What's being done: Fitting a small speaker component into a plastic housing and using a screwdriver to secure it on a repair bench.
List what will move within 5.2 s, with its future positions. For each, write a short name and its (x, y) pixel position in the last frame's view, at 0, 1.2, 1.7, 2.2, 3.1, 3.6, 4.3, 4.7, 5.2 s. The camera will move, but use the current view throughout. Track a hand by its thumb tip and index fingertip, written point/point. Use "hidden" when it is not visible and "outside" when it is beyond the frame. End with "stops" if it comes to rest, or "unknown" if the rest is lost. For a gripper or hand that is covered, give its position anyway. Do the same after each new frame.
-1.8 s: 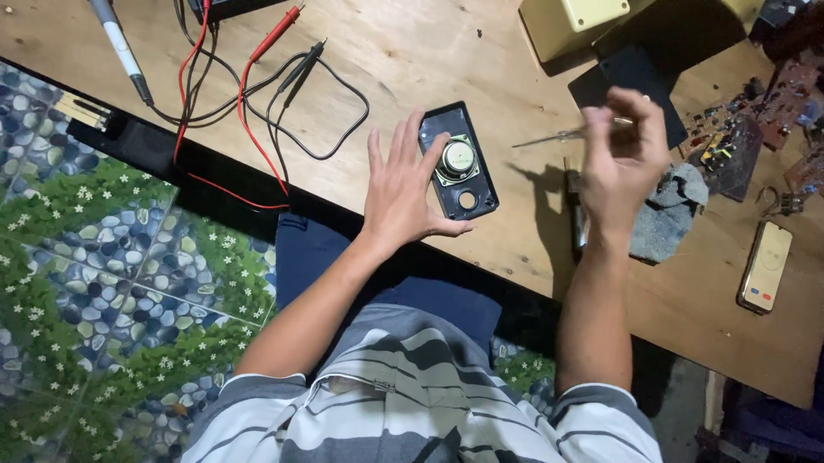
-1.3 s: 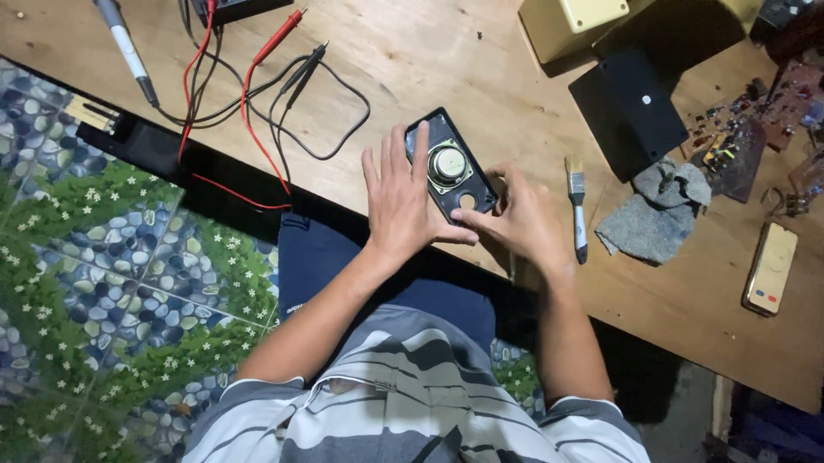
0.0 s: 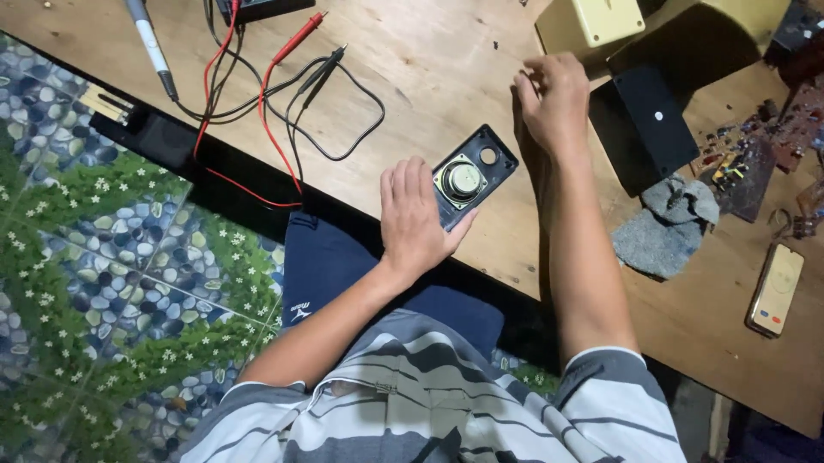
right hand: (521, 78)/(529, 68) (478, 150)/(475, 143) (466, 159)/(466, 153) (468, 159)/(463, 153) (469, 159)/(461, 153) (466, 158)/(469, 152) stops

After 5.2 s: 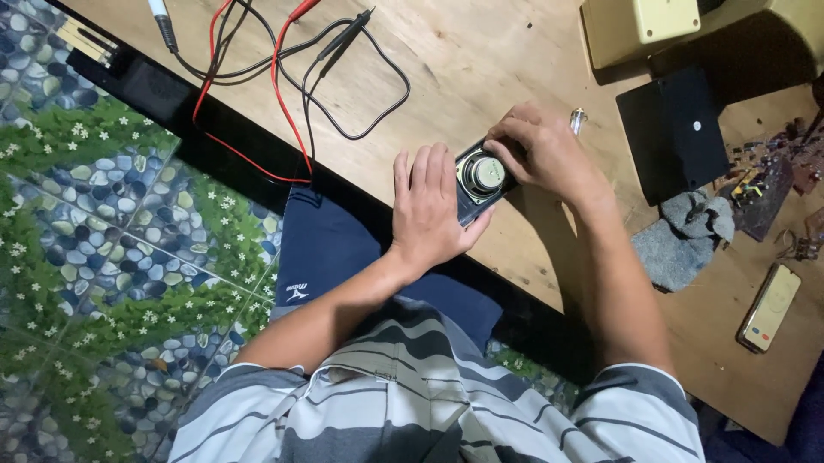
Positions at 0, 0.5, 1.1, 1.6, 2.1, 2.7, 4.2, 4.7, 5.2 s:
black plastic speaker housing with driver: (483, 172) (482, 174) (486, 155) (513, 110) (476, 181) (476, 204) (479, 201) stops
left hand: (491, 206)/(450, 151) (489, 208)/(450, 152) (490, 162)/(454, 146) (410, 98)/(412, 100) (402, 118)/(410, 93) (446, 178)/(442, 158) (438, 170)/(443, 166) (441, 171)/(444, 171) (444, 183)/(443, 180)
right hand: (494, 148)/(494, 139) (491, 149)/(493, 141) (493, 198)/(491, 139) (530, 108)/(527, 106) (498, 196)/(502, 171) (485, 227)/(493, 216) (496, 180)/(494, 174) (523, 208)/(524, 195) (527, 207)/(537, 189)

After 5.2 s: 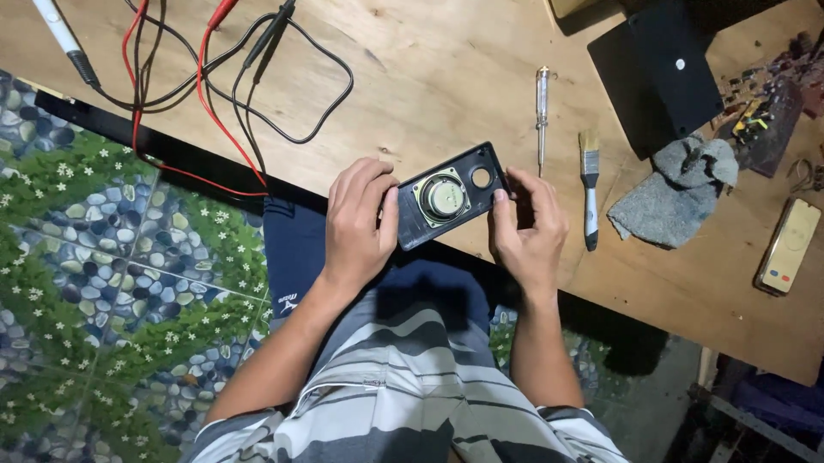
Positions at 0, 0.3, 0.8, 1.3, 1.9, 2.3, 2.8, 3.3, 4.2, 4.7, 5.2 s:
black plastic speaker housing with driver: (448, 195) (440, 197) (440, 207) (438, 205) (511, 160) (507, 126) (478, 135) (431, 163) (415, 160) (427, 153) (439, 161)
left hand: (397, 185)/(397, 180) (386, 197)/(393, 187) (380, 227)/(395, 219) (378, 225)/(393, 194) (381, 230)/(400, 201) (377, 229)/(398, 200) (372, 226)/(396, 197) (366, 204)/(363, 164) (413, 210)/(385, 172) (450, 213)/(385, 153) (407, 182)/(408, 135)
right hand: (499, 191)/(507, 171) (485, 200)/(496, 179) (430, 230)/(448, 198) (436, 229)/(457, 198) (549, 195)/(524, 164) (583, 150)/(526, 118) (504, 166)/(520, 137) (435, 208)/(425, 196) (401, 171)/(400, 165) (426, 121)/(432, 121) (452, 146)/(449, 141)

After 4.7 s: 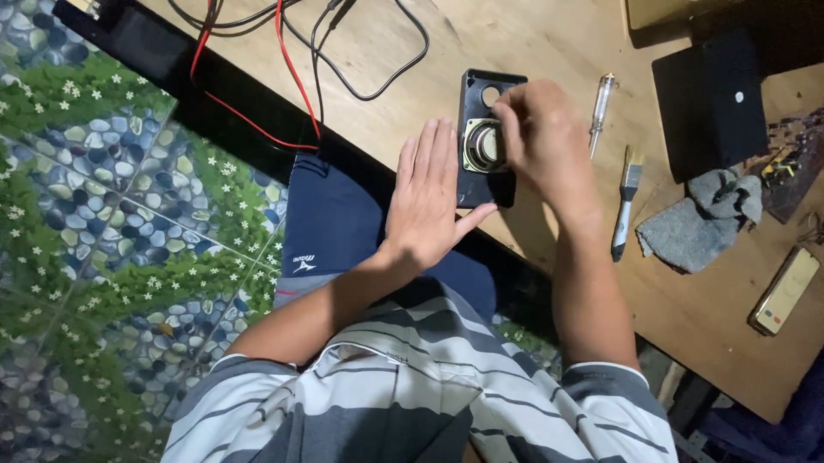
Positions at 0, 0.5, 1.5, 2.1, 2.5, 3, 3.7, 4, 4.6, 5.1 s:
left hand: (497, 204)/(448, 130) (460, 164)/(474, 118) (459, 157)/(468, 119) stops
right hand: (503, 106)/(509, 107) (520, 137)/(517, 131) (502, 118)/(499, 114) (503, 116)/(500, 107) (501, 111)/(503, 102) (513, 105)/(512, 97) (498, 113)/(495, 96) (500, 115)/(496, 97) (514, 117)/(516, 102) (509, 117)/(506, 103)

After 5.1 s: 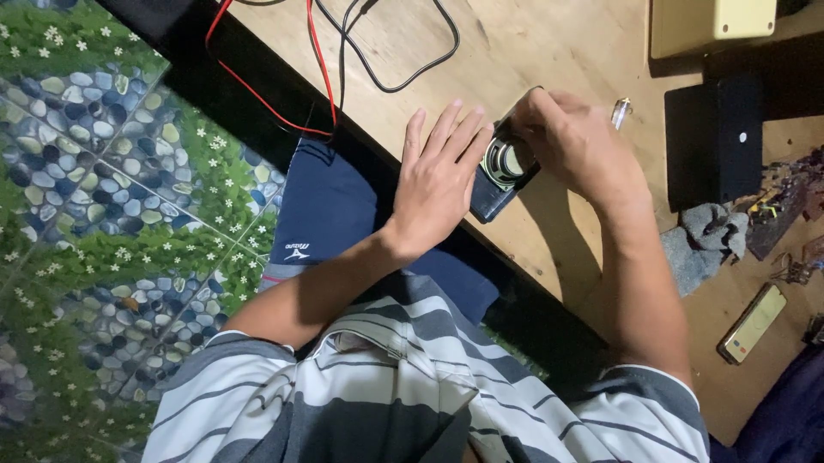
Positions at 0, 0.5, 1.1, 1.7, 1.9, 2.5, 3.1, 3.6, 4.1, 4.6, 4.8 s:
right hand: (529, 132)/(530, 119) (525, 128)/(515, 113) (526, 121)/(517, 119) (524, 121)/(521, 117) (524, 121)/(517, 116) (523, 125)/(518, 115) stops

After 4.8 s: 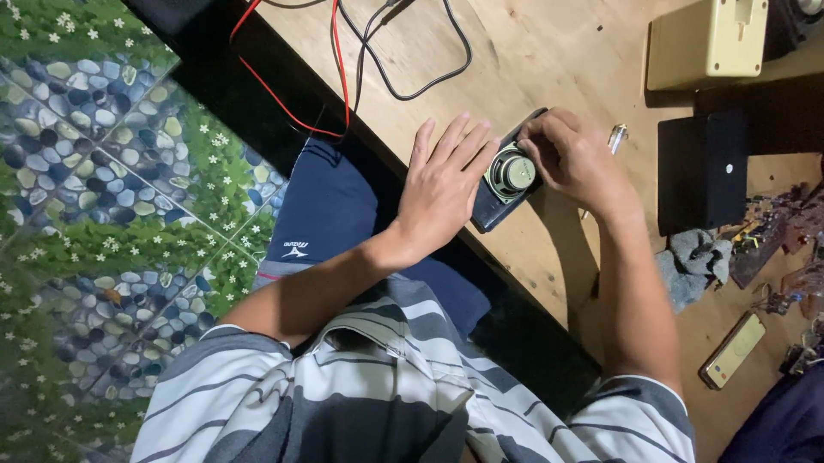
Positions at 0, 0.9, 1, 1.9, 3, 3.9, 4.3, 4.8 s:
clear-handled tester screwdriver: (603, 170) (603, 170) (603, 170) (603, 170) (603, 170) (603, 170) (609, 169) (640, 147)
left hand: (479, 171)/(497, 142) (478, 170)/(496, 143) (479, 170)/(497, 142) (477, 169)/(496, 142) (474, 169)/(493, 142) (488, 179)/(489, 140) (497, 224)/(488, 138) (497, 216)/(491, 142)
right hand: (526, 145)/(527, 135) (522, 147)/(527, 145) (520, 148)/(527, 150) (518, 146)/(523, 150) (518, 149)/(521, 155) (608, 150)/(637, 133) (594, 161)/(607, 154) (617, 150)/(652, 132)

